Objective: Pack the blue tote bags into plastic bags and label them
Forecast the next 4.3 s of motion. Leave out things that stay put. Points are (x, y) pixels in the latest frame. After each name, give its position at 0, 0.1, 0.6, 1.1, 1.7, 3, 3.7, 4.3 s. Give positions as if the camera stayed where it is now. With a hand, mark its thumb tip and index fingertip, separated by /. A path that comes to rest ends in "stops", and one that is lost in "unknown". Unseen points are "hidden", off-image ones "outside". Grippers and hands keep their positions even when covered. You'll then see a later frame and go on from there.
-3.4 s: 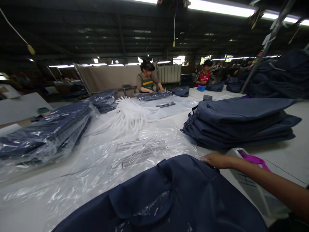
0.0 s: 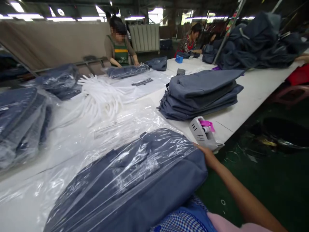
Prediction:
blue tote bag: (133, 186) (135, 186) (140, 176) (133, 187) (132, 201) (115, 160) (104, 164) (112, 172)
clear plastic bag: (126, 164) (128, 163) (132, 161) (130, 170) (123, 183) (106, 155) (108, 165) (109, 176)
right hand: (193, 151)/(189, 144) (196, 155)/(192, 148) (200, 151)/(198, 149) (208, 160)/(203, 163) (180, 191)/(166, 190) (158, 122)/(157, 121) (160, 137)/(160, 133) (146, 176)/(145, 178)

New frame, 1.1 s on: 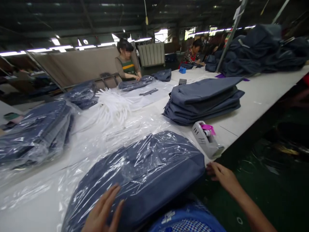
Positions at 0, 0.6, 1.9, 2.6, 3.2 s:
blue tote bag: (138, 180) (137, 192) (124, 155) (115, 159) (121, 166)
clear plastic bag: (135, 166) (129, 176) (116, 151) (118, 159) (118, 169)
left hand: (120, 204)/(120, 186) (154, 188)/(159, 183) (122, 154)/(120, 148) (121, 150)/(117, 142) (129, 161)/(131, 146)
right hand: (210, 162)/(206, 166) (180, 187)/(167, 188) (162, 126)/(161, 125) (162, 138)/(163, 135) (149, 172)/(149, 175)

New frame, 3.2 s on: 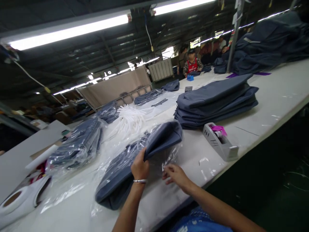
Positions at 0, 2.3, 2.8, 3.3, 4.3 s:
blue tote bag: (138, 164) (141, 162) (146, 157) (150, 153) (147, 157)
clear plastic bag: (135, 166) (143, 164) (144, 161) (153, 166) (155, 171)
left hand: (144, 160)/(145, 147) (179, 158)/(183, 142) (194, 146)/(200, 145) (156, 173)/(157, 162) outside

